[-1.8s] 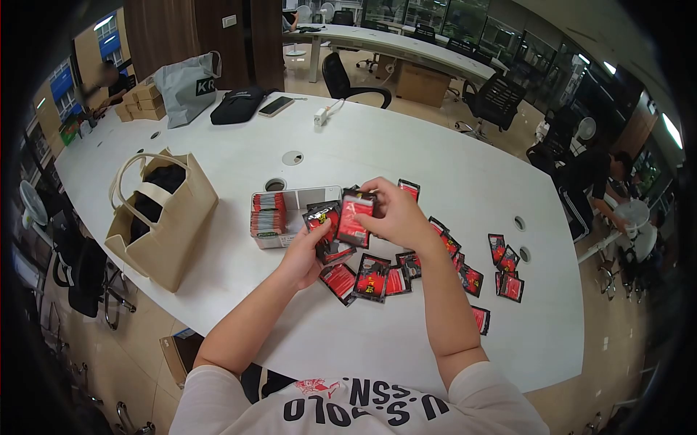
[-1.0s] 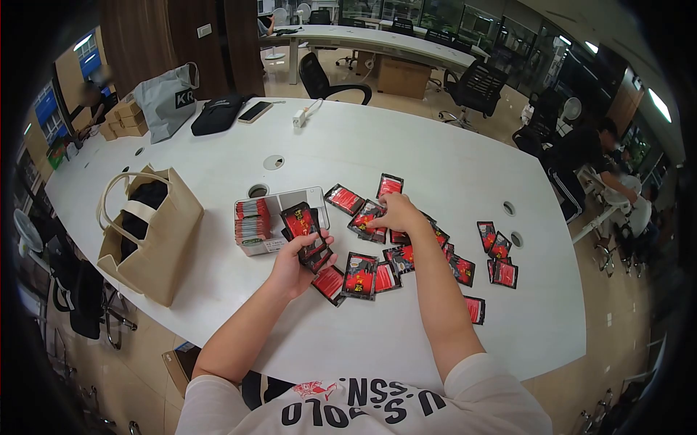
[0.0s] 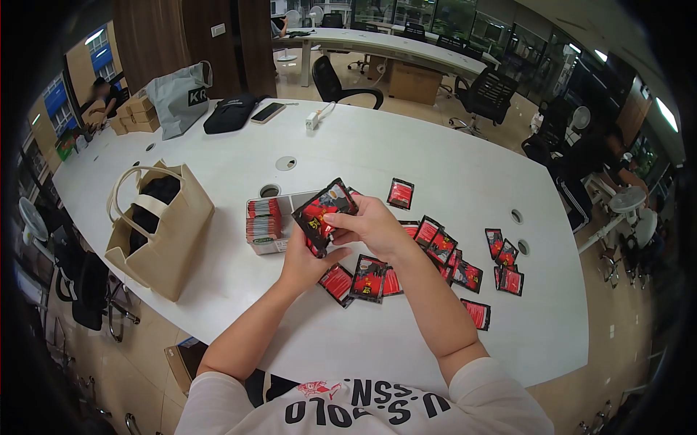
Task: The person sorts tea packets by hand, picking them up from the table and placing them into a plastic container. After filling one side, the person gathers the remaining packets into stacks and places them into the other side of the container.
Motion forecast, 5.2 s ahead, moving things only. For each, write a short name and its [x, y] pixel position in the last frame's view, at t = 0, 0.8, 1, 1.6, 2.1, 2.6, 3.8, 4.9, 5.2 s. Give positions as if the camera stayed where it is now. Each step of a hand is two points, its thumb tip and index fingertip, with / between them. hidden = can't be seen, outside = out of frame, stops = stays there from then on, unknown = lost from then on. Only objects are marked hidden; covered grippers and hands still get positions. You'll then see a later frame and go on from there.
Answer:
stack of red and black tea packets: [317, 236] [280, 221] [285, 222] [295, 226] [299, 232] [301, 232] [291, 223] [308, 239] [315, 237]
red and black tea packet: [353, 200] [353, 200] [353, 202] [332, 184] [305, 236] [308, 236] hidden hidden hidden
red and black tea packet: [325, 212] [291, 223] [290, 224] [300, 229] hidden hidden hidden hidden hidden
red and black tea packet: [401, 194] [401, 194] [401, 194] [401, 194] [400, 192] [395, 185] [292, 217] hidden hidden
left hand: [345, 247]/[321, 209] [281, 215]/[293, 200] [284, 215]/[297, 202] [284, 211]/[301, 205] [295, 222]/[304, 204] [300, 222]/[305, 205] [284, 213]/[298, 205] [310, 229]/[320, 223] [305, 226]/[328, 221]
right hand: [329, 215]/[327, 213] [336, 210]/[354, 222] [358, 215]/[368, 205] [357, 187]/[348, 196] [378, 200]/[389, 192] [391, 192]/[394, 193] [314, 300]/[321, 278] [319, 276]/[307, 221] [324, 266]/[309, 198]

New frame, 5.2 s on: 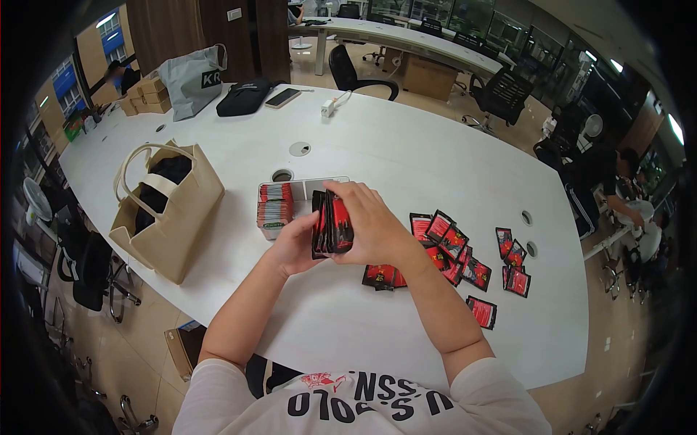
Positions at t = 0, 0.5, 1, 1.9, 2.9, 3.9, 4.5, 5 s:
stack of red and black tea packets: [331, 224] [331, 229] [331, 232] [334, 236] [320, 219] [320, 219] [331, 224] [352, 246]
red and black tea packet: [387, 277] [387, 277] [387, 277] [387, 277] [387, 277] [387, 277] [412, 236] [360, 243]
red and black tea packet: [378, 275] [378, 275] [378, 275] [378, 275] [388, 191] [321, 206] [335, 213] hidden
left hand: [321, 212]/[344, 209] [321, 202]/[349, 209] [321, 211]/[345, 215] [329, 220]/[350, 220] [308, 206]/[330, 195] [292, 207]/[329, 197] [310, 209]/[341, 204] [332, 232]/[363, 228]
right hand: [337, 255]/[327, 184] [332, 261]/[320, 188] [332, 267]/[321, 188] [338, 271]/[322, 183] [392, 201]/[386, 181] [384, 270]/[386, 237] [403, 250]/[403, 238] [363, 284]/[351, 243]

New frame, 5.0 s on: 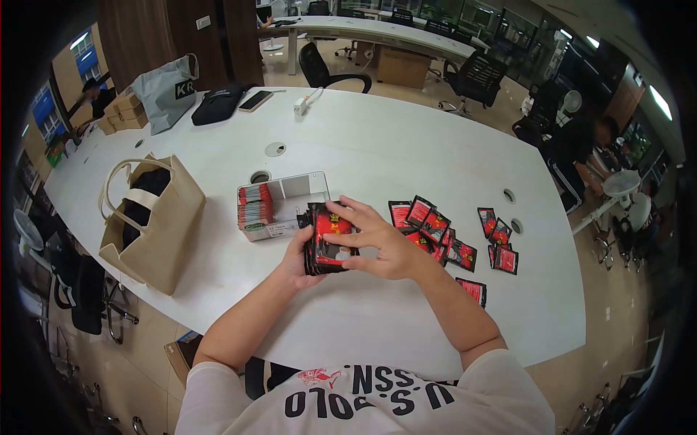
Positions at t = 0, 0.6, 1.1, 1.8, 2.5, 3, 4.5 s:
stack of red and black tea packets: [330, 238] [339, 278] [332, 269] [339, 226] [272, 204] [278, 200] [278, 200]
left hand: [309, 227]/[341, 220] [347, 283]/[361, 271] [336, 239]/[346, 246] [345, 239]/[314, 200] [280, 239]/[256, 183] [280, 234]/[255, 179] [281, 233]/[266, 180]
right hand: [344, 274]/[327, 234] [352, 308]/[341, 244] [338, 290]/[331, 249] [337, 245]/[342, 209] [290, 217]/[281, 186] [297, 218]/[292, 176] [291, 218]/[282, 176]

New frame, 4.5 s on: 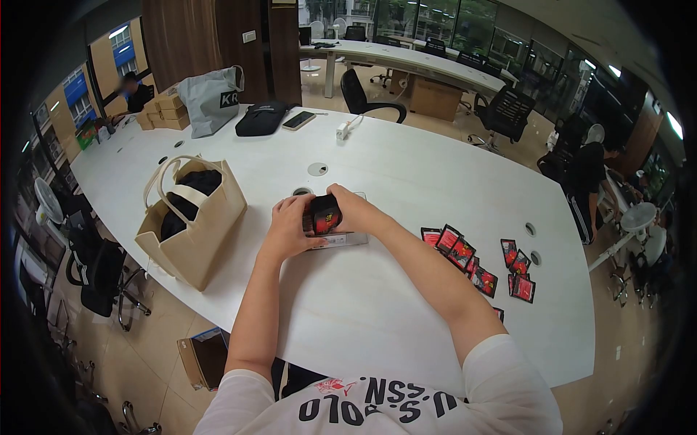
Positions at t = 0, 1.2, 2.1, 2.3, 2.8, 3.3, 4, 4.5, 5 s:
red and black tea packet: [441, 270] [441, 270] [441, 270] [441, 270] [432, 262] [436, 248] hidden hidden hidden
red and black tea packet: [448, 239] [448, 239] [448, 239] [450, 238] [468, 239] [444, 230] [426, 257] [375, 219] [323, 217]
left hand: [323, 246]/[315, 196] [314, 228]/[317, 193] [371, 218]/[376, 184] [427, 260]/[428, 238] [430, 271]/[424, 261] [433, 227]/[443, 227] [448, 246]/[449, 258] [360, 213]/[352, 184] [303, 216]/[301, 211]
right hand: [332, 233]/[327, 194] [332, 227]/[327, 190] [453, 261]/[468, 234] [453, 258]/[464, 236] [468, 240]/[469, 234] [450, 231]/[450, 227] [433, 268]/[433, 239] [372, 231]/[383, 210] [329, 234]/[328, 209]

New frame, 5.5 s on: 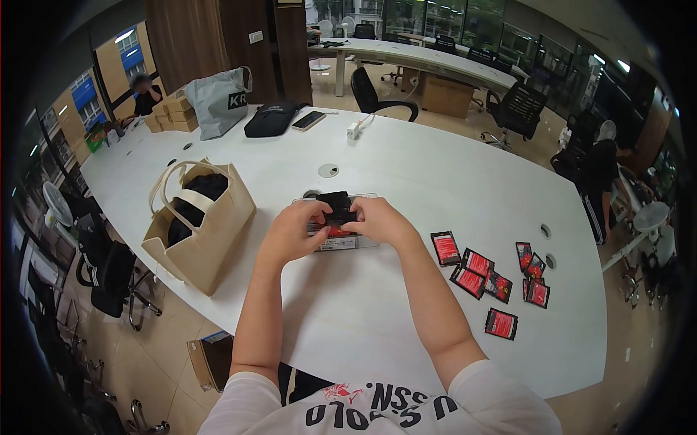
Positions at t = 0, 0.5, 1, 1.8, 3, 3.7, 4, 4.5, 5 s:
red and black tea packet: [498, 286] [498, 286] [498, 286] [498, 286] [498, 286] [498, 286] [498, 286] [501, 284] [522, 269]
left hand: [326, 228]/[325, 214] [307, 221]/[303, 219] [315, 232]/[313, 229] [349, 242]/[329, 192] [344, 234]/[310, 186] [345, 236]/[323, 191] [344, 232]/[328, 190] [446, 285]/[459, 264] [481, 254]/[484, 247]
right hand: [344, 232]/[355, 215] [352, 221]/[355, 221] [349, 218]/[351, 221] [346, 182]/[334, 208] [345, 178]/[335, 210] [335, 183]/[324, 210] [364, 180]/[376, 187] [495, 299]/[502, 276] [518, 279]/[519, 270]

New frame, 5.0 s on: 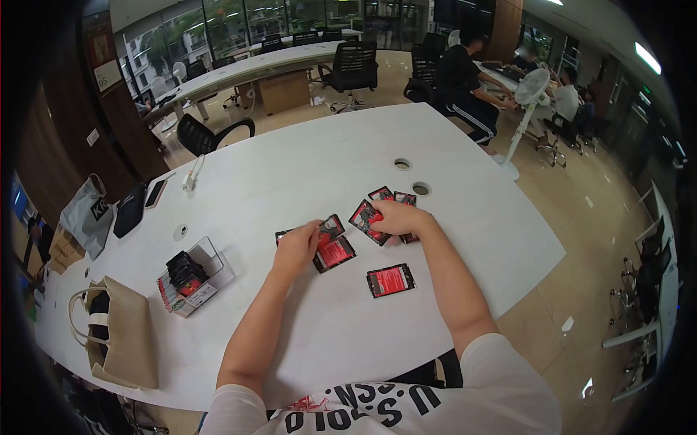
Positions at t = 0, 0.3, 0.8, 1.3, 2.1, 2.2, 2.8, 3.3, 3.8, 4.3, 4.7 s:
red and black tea packet: [283, 238] [283, 238] [283, 238] [283, 238] [274, 232] [264, 244] [255, 249] [265, 259] hidden hidden hidden
red and black tea packet: [328, 229] [311, 221] [323, 228] [260, 209] [255, 260] [257, 263] [268, 269] hidden hidden hidden hidden
red and black tea packet: [334, 253] [334, 253] [334, 253] [334, 253] [334, 253] [334, 253] [330, 256] [300, 226] [271, 266] [273, 268] [267, 266]
red and black tea packet: [369, 222] [362, 219] [344, 230] [267, 213] [253, 259] hidden hidden hidden hidden hidden hidden
small pile of red and black tea packets: [397, 207] [397, 207] [397, 207] [397, 207] [397, 207] [397, 207] [397, 207] [397, 207] [393, 216] [353, 223] [313, 264]
left hand: [318, 232]/[319, 223] [307, 226]/[300, 210] [321, 219]/[331, 221] [257, 209]/[268, 206] [236, 243]/[252, 239] [236, 242]/[256, 239] [257, 254]/[267, 242] [259, 247]/[273, 243] [261, 249]/[276, 243] [264, 250]/[279, 245] [255, 249]/[270, 242]
right hand: [373, 232]/[374, 222] [374, 224]/[366, 207] [340, 225]/[346, 220] [326, 231]/[331, 227] [289, 223]/[290, 223] [285, 229]/[286, 231] [335, 265]/[329, 244] [293, 240]/[296, 227] [364, 214]/[380, 198] [328, 235]/[343, 210] [300, 254]/[311, 232]

